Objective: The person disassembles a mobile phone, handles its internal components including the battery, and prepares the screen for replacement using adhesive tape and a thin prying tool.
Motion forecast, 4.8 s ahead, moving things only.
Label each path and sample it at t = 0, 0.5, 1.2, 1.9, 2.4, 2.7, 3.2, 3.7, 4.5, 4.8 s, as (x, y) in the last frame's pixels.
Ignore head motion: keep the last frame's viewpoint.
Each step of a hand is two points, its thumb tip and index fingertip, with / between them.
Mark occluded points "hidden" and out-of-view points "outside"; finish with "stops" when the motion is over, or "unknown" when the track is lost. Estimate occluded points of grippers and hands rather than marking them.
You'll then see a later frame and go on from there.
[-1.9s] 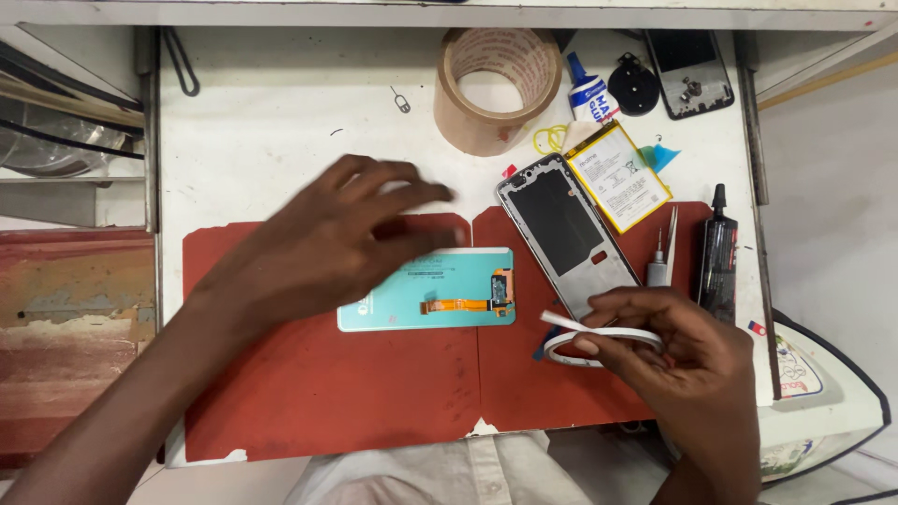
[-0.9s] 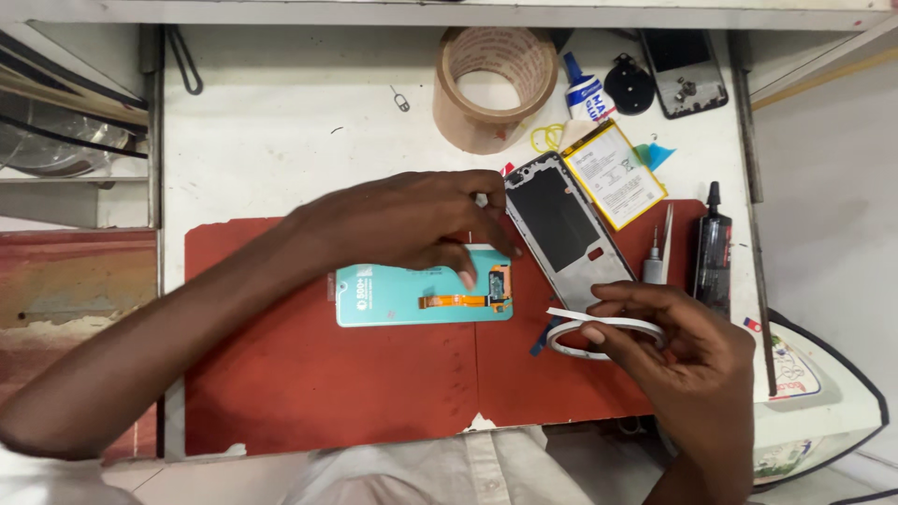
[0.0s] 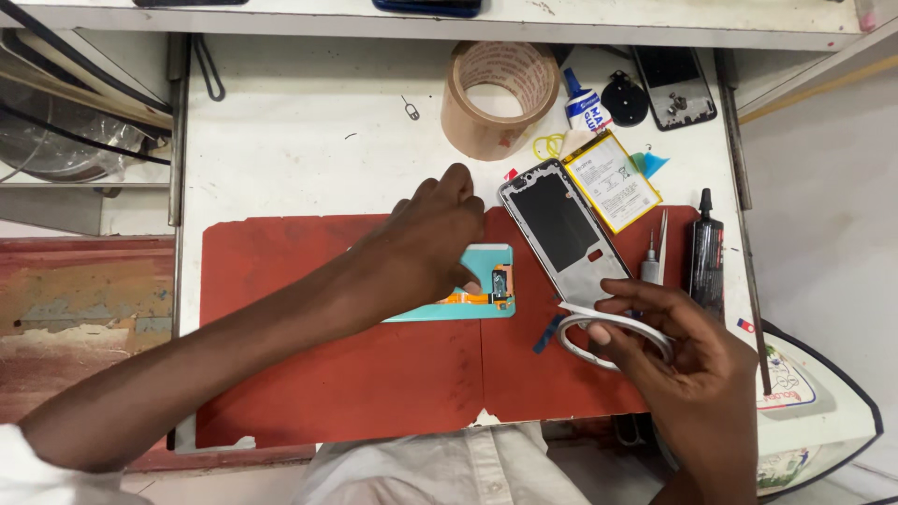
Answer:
teal phone screen with orange flex cable: (435, 297) (444, 303) (434, 242) (418, 279) (427, 287) (444, 294) (451, 297) (435, 293) stops
thin white adhesive tape roll: (615, 341) (617, 343) (621, 341) (607, 351) (606, 357) (604, 362) (545, 351) (516, 342) (506, 337) (452, 308)
left hand: (468, 289)/(465, 246) (471, 290)/(475, 244) (430, 241)/(423, 203) (397, 284)/(356, 206) (381, 329)/(376, 239) (397, 343)/(402, 240) (406, 353)/(406, 236) (453, 350)/(451, 319) (427, 317)/(433, 317) (377, 283)/(387, 275)
right hand: (597, 333)/(613, 289) (601, 332)/(615, 288) (617, 328)/(623, 295) (602, 355)/(602, 329) (605, 358)/(605, 337) (604, 356)/(607, 339) (543, 341)/(545, 316) (511, 344)/(515, 314) (481, 332)/(483, 309) (419, 294)/(433, 274)

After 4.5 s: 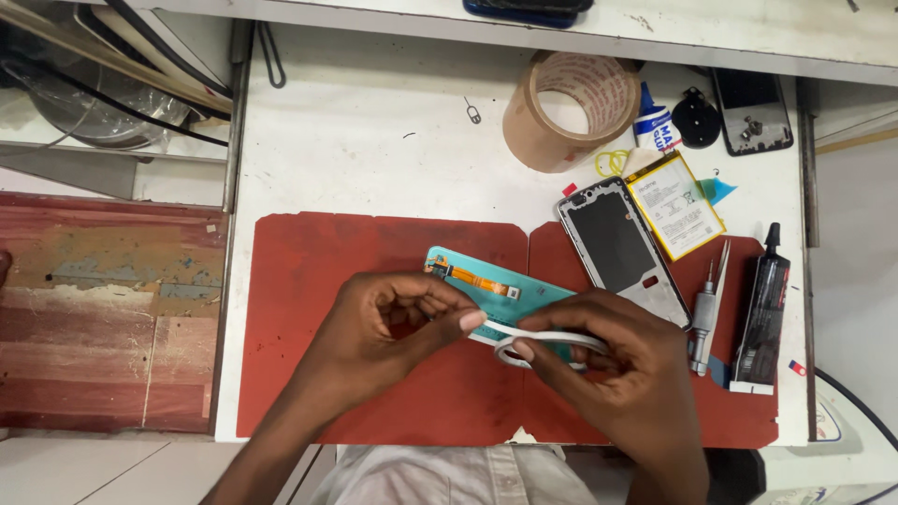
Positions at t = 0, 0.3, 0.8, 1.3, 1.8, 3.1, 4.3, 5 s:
thin white adhesive tape roll: (551, 351) (502, 316) (498, 311) (534, 339) (638, 340) (551, 322) stops
left hand: (470, 321)/(475, 320) (421, 280)/(431, 272) (426, 271)/(427, 249) (441, 305)/(448, 287) (484, 283)/(497, 267) (431, 283)/(438, 267) (433, 290)/(441, 272) (426, 278)/(420, 264)
right hand: (525, 342)/(530, 318) (468, 298)/(484, 279) (472, 279)/(482, 257) (504, 325)/(509, 290) (581, 320)/(584, 289) (491, 277)/(498, 260) stops

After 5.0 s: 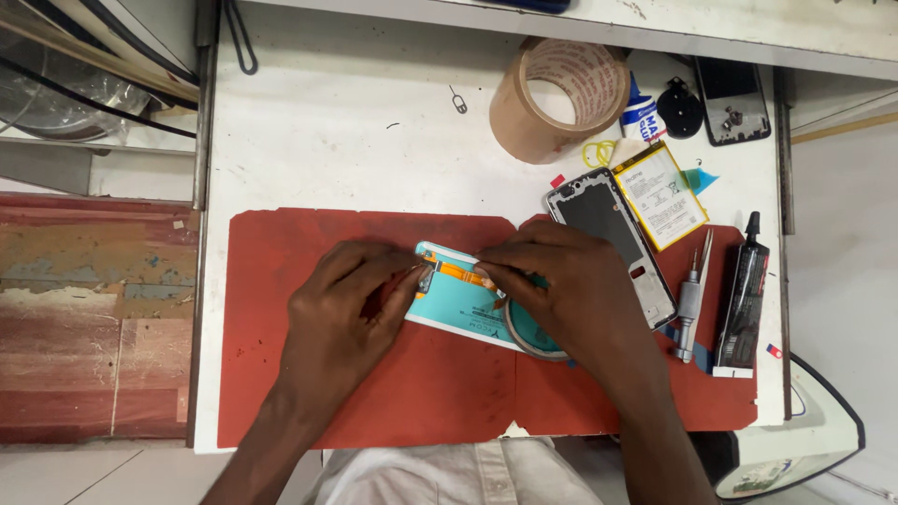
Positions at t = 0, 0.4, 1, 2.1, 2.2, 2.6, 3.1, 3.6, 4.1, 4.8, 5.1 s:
thin white adhesive tape roll: (544, 317) (548, 319) (548, 321) (551, 326) (550, 326) (554, 328) (554, 332) (554, 334) (556, 335) (572, 337) (573, 338)
left hand: (417, 276)/(410, 261) (426, 281)/(424, 250) (424, 281)/(425, 251) (455, 302)/(441, 269) (454, 299)/(443, 265) (431, 282)/(433, 249) (428, 282)/(435, 248) (428, 283)/(435, 247) (457, 307)/(471, 261) (443, 300)/(475, 262) (445, 300)/(476, 263)
right hand: (488, 272)/(491, 258) (489, 271)/(491, 259) (490, 281)/(477, 259) (491, 283)/(476, 257) (490, 282)/(478, 256) (494, 283)/(480, 259) (520, 296)/(496, 265) (517, 296)/(498, 269) (515, 299)/(498, 270) (526, 302)/(519, 278) (528, 300)/(520, 279)

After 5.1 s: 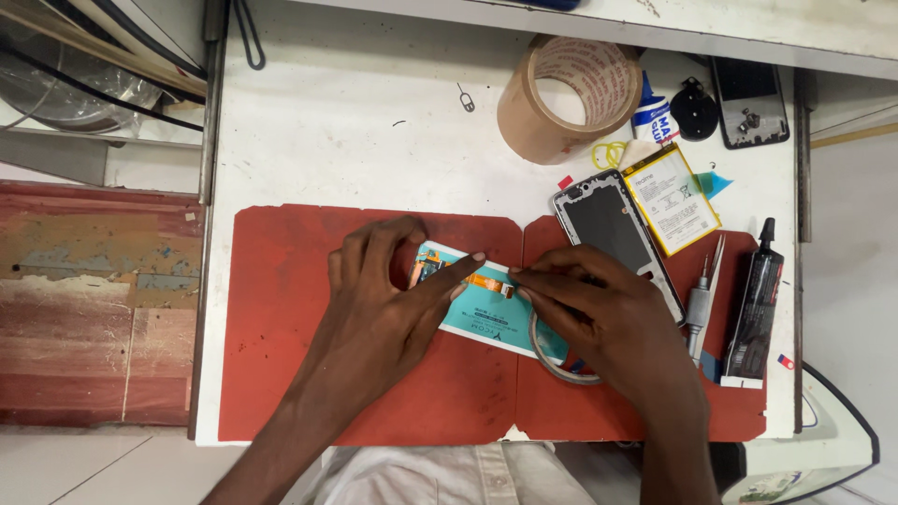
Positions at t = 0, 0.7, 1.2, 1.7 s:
left hand: (443, 298)/(475, 261) (450, 307)/(482, 266) (454, 314)/(487, 268) (485, 329)/(503, 284)
right hand: (527, 300)/(520, 278) (540, 311)/(536, 287) stops

